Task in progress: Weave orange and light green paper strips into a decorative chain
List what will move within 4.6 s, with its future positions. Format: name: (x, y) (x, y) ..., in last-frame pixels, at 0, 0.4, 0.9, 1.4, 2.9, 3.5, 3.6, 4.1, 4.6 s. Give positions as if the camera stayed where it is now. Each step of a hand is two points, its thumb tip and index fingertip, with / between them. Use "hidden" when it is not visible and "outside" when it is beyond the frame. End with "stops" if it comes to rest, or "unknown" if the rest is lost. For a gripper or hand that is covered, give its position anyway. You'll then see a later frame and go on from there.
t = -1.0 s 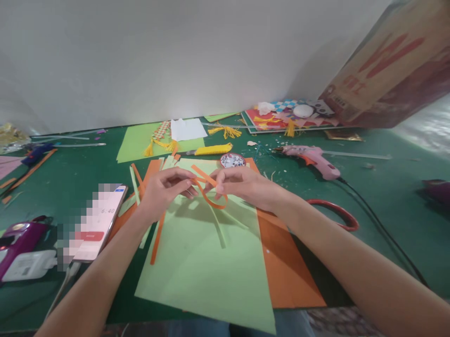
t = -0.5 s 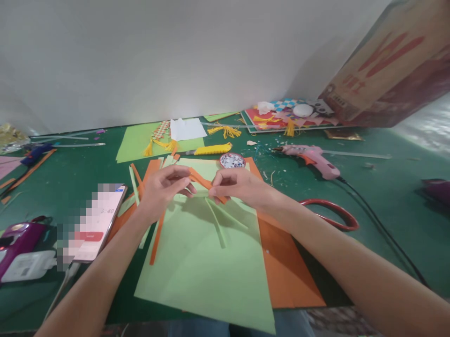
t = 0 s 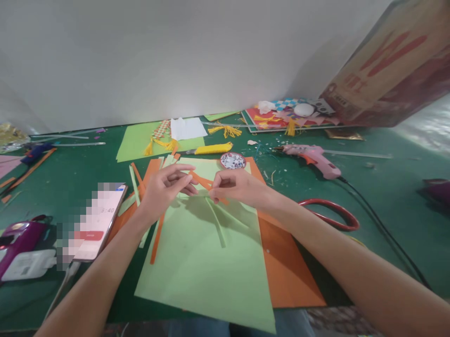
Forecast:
left hand: (197, 176)/(196, 172) (195, 177)/(195, 168) (193, 174)/(195, 168) (195, 180)/(195, 172) (201, 186)/(204, 182) (202, 187)/(204, 183) (202, 187)/(204, 182) (201, 187)/(204, 180) (201, 182)/(200, 176)
right hand: (207, 194)/(218, 196) (207, 194)/(217, 197) (209, 195)/(217, 198) (204, 195)/(210, 194) (203, 188)/(212, 199) (202, 188)/(212, 200) (203, 188)/(212, 200) (203, 188)/(211, 199) (200, 193)/(206, 189)

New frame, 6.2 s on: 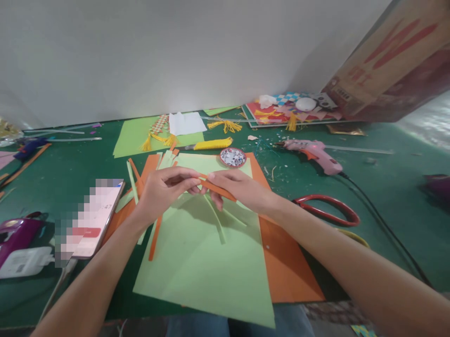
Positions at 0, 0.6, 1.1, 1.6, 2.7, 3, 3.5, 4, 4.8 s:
folded orange paper strip: (214, 188) (218, 194) (220, 197) (219, 195) (202, 186) (203, 187) (202, 186) (199, 183) (197, 176)
left hand: (200, 180)/(200, 180) (203, 183)/(203, 182) (202, 184)/(202, 183) (203, 186)/(202, 181) (201, 182)/(199, 198) (202, 185)/(198, 199) (202, 186)/(199, 198) (198, 179)/(193, 192) (185, 172)/(183, 185)
right hand: (204, 176)/(207, 197) (203, 182)/(207, 201) (204, 185)/(205, 201) (204, 186)/(207, 201) (204, 189)/(208, 201) (204, 189)/(208, 202) (203, 187)/(208, 201) (204, 186)/(208, 201) (204, 179)/(213, 200)

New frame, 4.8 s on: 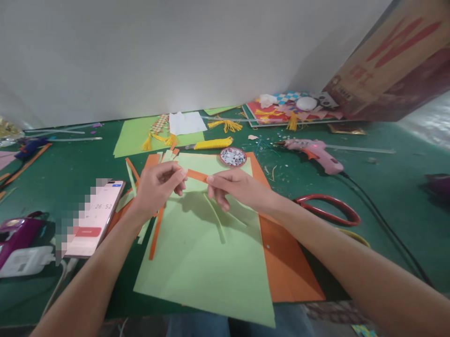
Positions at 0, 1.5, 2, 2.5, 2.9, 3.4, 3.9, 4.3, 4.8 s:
folded orange paper strip: (197, 176) (190, 173) (187, 176) (187, 176) (187, 175) (185, 175) stops
left hand: (185, 172)/(183, 185) (204, 177)/(199, 193) (211, 185)/(206, 186) (211, 186)/(204, 187) (210, 183)/(203, 187) (205, 182)/(203, 190) (197, 180)/(198, 189) (194, 180)/(192, 191) (193, 180)/(190, 192)
right hand: (204, 178)/(213, 200) (203, 183)/(210, 204) (202, 186)/(211, 208) (203, 185)/(212, 210) (202, 185)/(212, 207) (201, 186)/(210, 205) (201, 189)/(208, 206) (200, 189)/(209, 208) (199, 191)/(213, 212)

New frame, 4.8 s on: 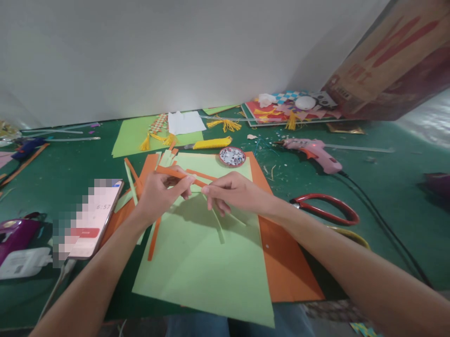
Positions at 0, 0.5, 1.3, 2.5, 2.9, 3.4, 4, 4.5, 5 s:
folded orange paper strip: (181, 175) (181, 176) (180, 175) (203, 200) (196, 203) (191, 205) (189, 208) (194, 198) (191, 193)
left hand: (192, 180)/(189, 192) (193, 180)/(189, 193) (194, 181)/(188, 196) (207, 186)/(209, 204) (207, 186)/(204, 205) (204, 182)/(203, 201) (205, 180)/(204, 202) (208, 185)/(209, 203) (203, 182)/(201, 205)
right hand: (198, 192)/(212, 212) (198, 191)/(215, 213) (205, 194)/(214, 214) (204, 187)/(209, 189) (205, 186)/(209, 187) (203, 186)/(206, 188) (203, 185)/(205, 187) (206, 176)/(213, 183) (207, 184)/(202, 177)

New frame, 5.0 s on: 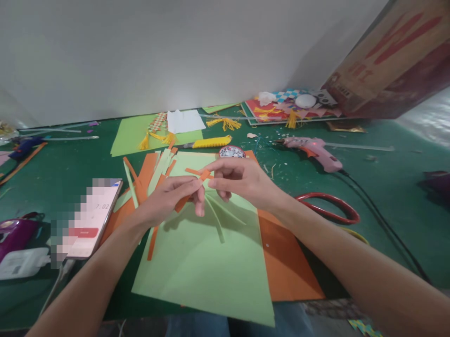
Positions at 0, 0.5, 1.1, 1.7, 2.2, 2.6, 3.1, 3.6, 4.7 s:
folded orange paper strip: (191, 193) (190, 199) (207, 185) (209, 180) (210, 175) (210, 169) (210, 164) (210, 164) (201, 184)
left hand: (203, 181)/(201, 205) (204, 184)/(206, 206) (205, 186)/(203, 206) (204, 185)/(202, 205) (199, 181)/(196, 204) (192, 171)/(191, 198) (187, 168)/(189, 189) (188, 169)/(185, 192) (167, 171)/(166, 174)
right hand: (206, 183)/(202, 176) (204, 189)/(202, 185) (210, 166)/(215, 187) (213, 171)/(224, 189) (225, 161)/(237, 178) (231, 155)/(239, 172) (232, 151)/(237, 168) (232, 152)/(239, 169) (220, 174)/(224, 180)

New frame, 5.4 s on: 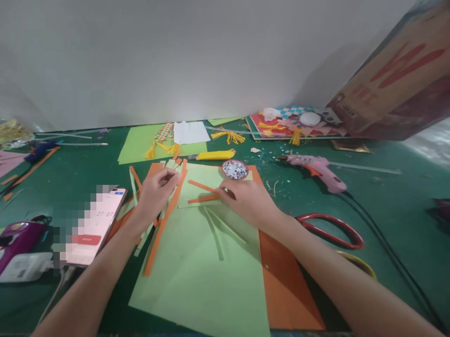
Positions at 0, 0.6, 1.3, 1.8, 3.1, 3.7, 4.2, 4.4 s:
folded orange paper strip: (204, 199) (208, 200) (216, 201) (216, 201) hidden hidden hidden hidden
long orange paper strip: (166, 217) (180, 228) (204, 191) (211, 194) (234, 196) (236, 194) (209, 202) (209, 201)
left hand: (179, 177)/(178, 184) (202, 192)/(195, 202) (205, 196)/(201, 209) (208, 199)/(210, 215) (201, 190)/(209, 186) (204, 191)/(204, 186) (209, 201)/(208, 202) (209, 201)/(211, 203)
right hand: (220, 189)/(222, 196) (208, 191)/(224, 207) (227, 170)/(230, 177) (212, 189)/(215, 200) (259, 144)/(256, 174) (229, 176)/(243, 190) (210, 200)/(223, 208) (211, 198)/(223, 207)

